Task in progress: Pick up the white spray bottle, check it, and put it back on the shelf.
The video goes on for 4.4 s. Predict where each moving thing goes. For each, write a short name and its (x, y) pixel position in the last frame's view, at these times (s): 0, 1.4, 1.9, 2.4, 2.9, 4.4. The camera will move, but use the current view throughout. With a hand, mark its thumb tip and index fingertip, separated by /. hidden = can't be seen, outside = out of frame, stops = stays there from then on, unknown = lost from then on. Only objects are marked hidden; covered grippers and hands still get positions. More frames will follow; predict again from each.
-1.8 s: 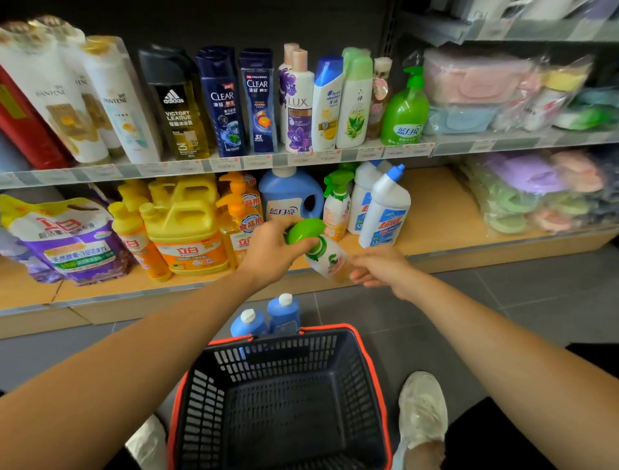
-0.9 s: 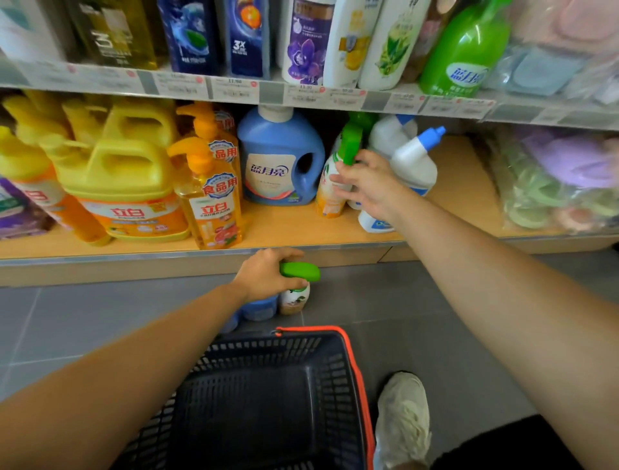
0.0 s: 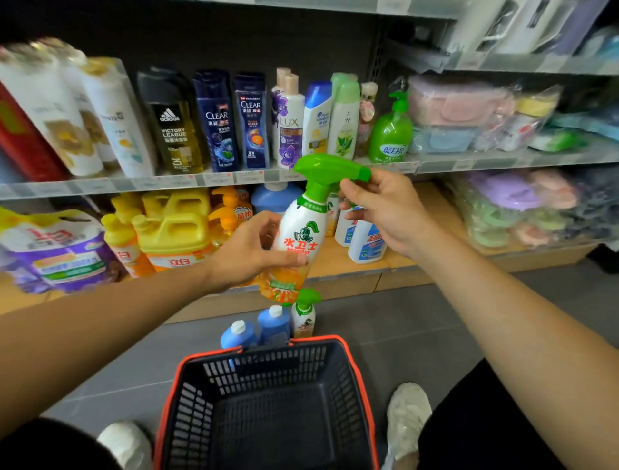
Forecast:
white and orange spray bottle with green trigger: (300, 233) (257, 260) (258, 267) (258, 252) (256, 255) (277, 253)
left hand: (304, 263)/(292, 229) (272, 272)/(274, 256) (270, 274)/(277, 274) (276, 270)/(265, 236) (280, 275)/(267, 237) (315, 275)/(297, 249)
right hand: (341, 188)/(339, 183) (327, 202)/(327, 187) (336, 200)/(332, 185) (314, 220)/(319, 182) (314, 221)/(316, 189) (318, 193)/(299, 198)

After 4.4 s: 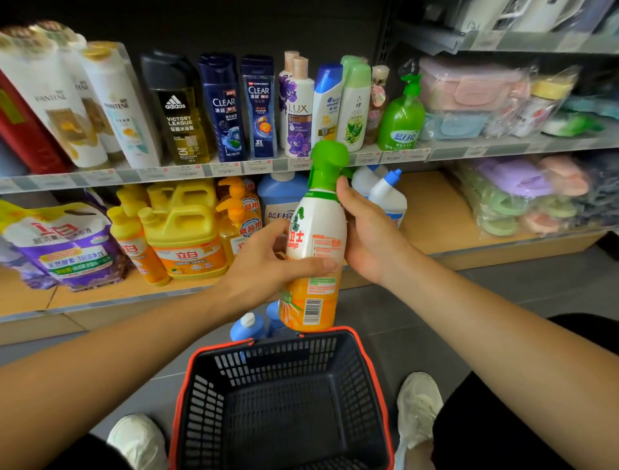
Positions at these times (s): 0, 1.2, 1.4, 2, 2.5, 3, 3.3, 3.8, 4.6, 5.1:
white and orange spray bottle with green trigger: (316, 240) (337, 222) (329, 215) (311, 217) (319, 239) (311, 242) (316, 243) (311, 255) (275, 237) (202, 287)
left hand: (334, 266)/(312, 239) (319, 297)/(323, 262) (319, 291)/(307, 253) (295, 240)/(275, 200) (306, 240)/(312, 201) (293, 238)/(290, 213) (286, 223)/(287, 214) (283, 245)/(272, 221) (234, 237)/(228, 221) (207, 265)/(199, 243)
right hand: (334, 180)/(314, 187) (355, 166)/(352, 166) (348, 175)/(346, 169) (330, 232)/(335, 192) (309, 267)/(311, 208) (303, 258)/(308, 209) (304, 258)/(308, 211) (307, 248)/(317, 186) (310, 240)/(312, 243) (253, 240)/(252, 208)

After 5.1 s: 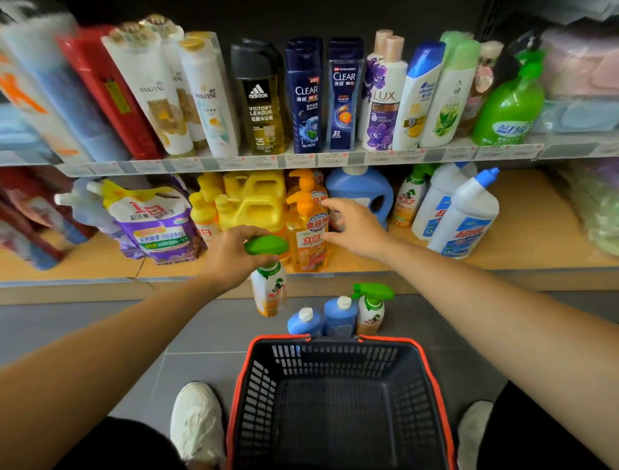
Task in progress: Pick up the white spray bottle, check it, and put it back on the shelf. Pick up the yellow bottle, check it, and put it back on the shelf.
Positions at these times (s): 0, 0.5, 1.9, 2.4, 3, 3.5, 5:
white and orange spray bottle with green trigger: (268, 279) (287, 306) hidden hidden hidden hidden (294, 321)
yellow dish soap bottle with orange pump: (309, 235) (304, 235) (318, 271) (329, 279) (337, 283) (331, 281) (324, 235)
left hand: (275, 257)/(268, 235) (291, 301)/(285, 284) (339, 291)/(324, 238) (360, 297)/(339, 242) (351, 306)/(345, 252) (360, 301)/(336, 240) (315, 237)/(316, 216)
right hand: (321, 236)/(322, 202) (303, 224)/(299, 186) (364, 208)/(361, 176) (377, 214)/(372, 202) (384, 212)/(367, 194) (378, 201)/(375, 197) (339, 304)/(348, 250)

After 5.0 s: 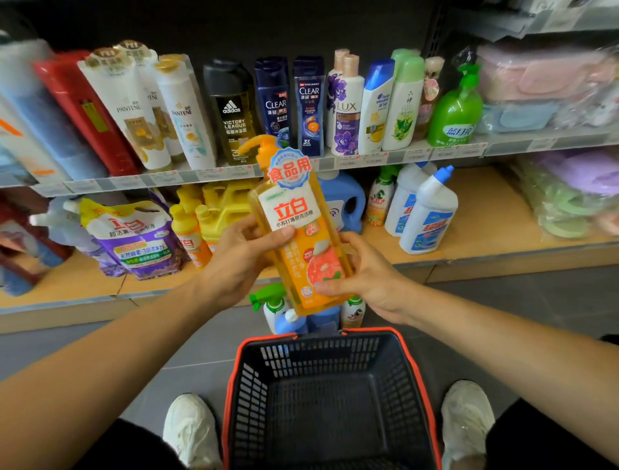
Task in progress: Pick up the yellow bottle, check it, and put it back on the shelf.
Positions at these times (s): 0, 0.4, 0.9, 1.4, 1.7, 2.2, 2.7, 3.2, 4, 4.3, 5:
yellow dish soap bottle with orange pump: (300, 233) (316, 246) (317, 258) (302, 242) (314, 243) (318, 240) (285, 234) (285, 222) (419, 290) (403, 291) (412, 314)
left hand: (291, 234)/(292, 216) (300, 245)/(270, 236) (314, 299)/(312, 240) (309, 278)/(297, 221) (313, 279)/(300, 223) (318, 276)/(300, 224) (288, 237)/(275, 216) (279, 228)/(281, 224) (356, 250)/(356, 246) (377, 235)/(363, 220) (378, 234)/(357, 225)
right hand: (317, 293)/(323, 246) (336, 258)/(346, 208) (316, 277)/(315, 209) (335, 250)/(326, 227) (340, 233)/(345, 218) (345, 210)/(334, 185) (332, 270)/(333, 228) (327, 301)/(334, 304) (416, 240)/(422, 254) (414, 271)/(416, 278) (427, 311)/(434, 309)

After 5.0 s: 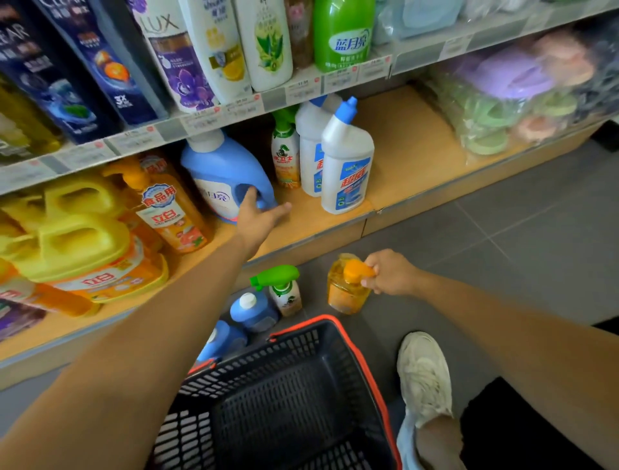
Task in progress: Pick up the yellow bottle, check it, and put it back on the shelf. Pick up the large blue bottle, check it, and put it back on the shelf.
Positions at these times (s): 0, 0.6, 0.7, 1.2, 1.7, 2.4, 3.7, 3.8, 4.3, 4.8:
large blue detergent bottle with white cap: (228, 179) (213, 214) (209, 219) hidden hidden hidden hidden hidden hidden hidden
left hand: (289, 204)/(264, 197) (230, 204)/(215, 203) (234, 209)/(220, 206) (230, 249)/(200, 241) (73, 335)/(70, 343) (170, 348)/(110, 407) (113, 361)/(163, 365) (108, 366)/(163, 359) (151, 301)/(184, 306) (140, 404)/(167, 320)
right hand: (362, 284)/(368, 281) (327, 241)/(333, 225) (321, 224)/(326, 205) (288, 234)/(284, 178) (219, 138)/(190, 129) (148, 224)/(208, 141) (257, 229)/(271, 216) (225, 310)/(237, 303) (169, 378)/(157, 340) (222, 302)/(203, 298)

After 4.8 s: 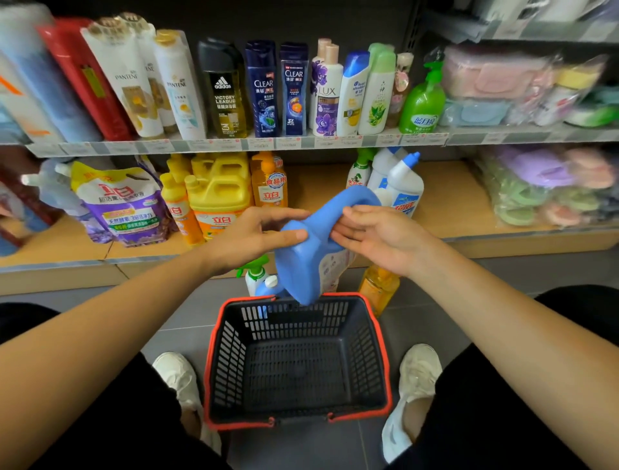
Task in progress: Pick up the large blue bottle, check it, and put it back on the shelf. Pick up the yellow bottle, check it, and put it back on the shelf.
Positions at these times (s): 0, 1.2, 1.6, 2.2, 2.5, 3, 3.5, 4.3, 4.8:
large blue detergent bottle with white cap: (321, 244) (334, 225) (324, 241) (342, 271) (358, 258) (347, 192) (333, 196) (312, 186) (305, 174)
left hand: (304, 233)/(313, 213) (255, 185)/(293, 220) (273, 216)/(281, 224) (304, 212)/(299, 226) (328, 199)/(318, 206) (333, 161)/(310, 148) (334, 181)/(315, 169) (241, 206)/(235, 174) (239, 207)/(235, 174)
right hand: (339, 212)/(330, 209) (356, 191)/(348, 187) (349, 199)/(341, 199) (346, 249)/(351, 255) (371, 261)/(370, 257) (371, 219)/(379, 212) (355, 219)/(357, 209) (332, 197)/(343, 196) (262, 196)/(276, 166)

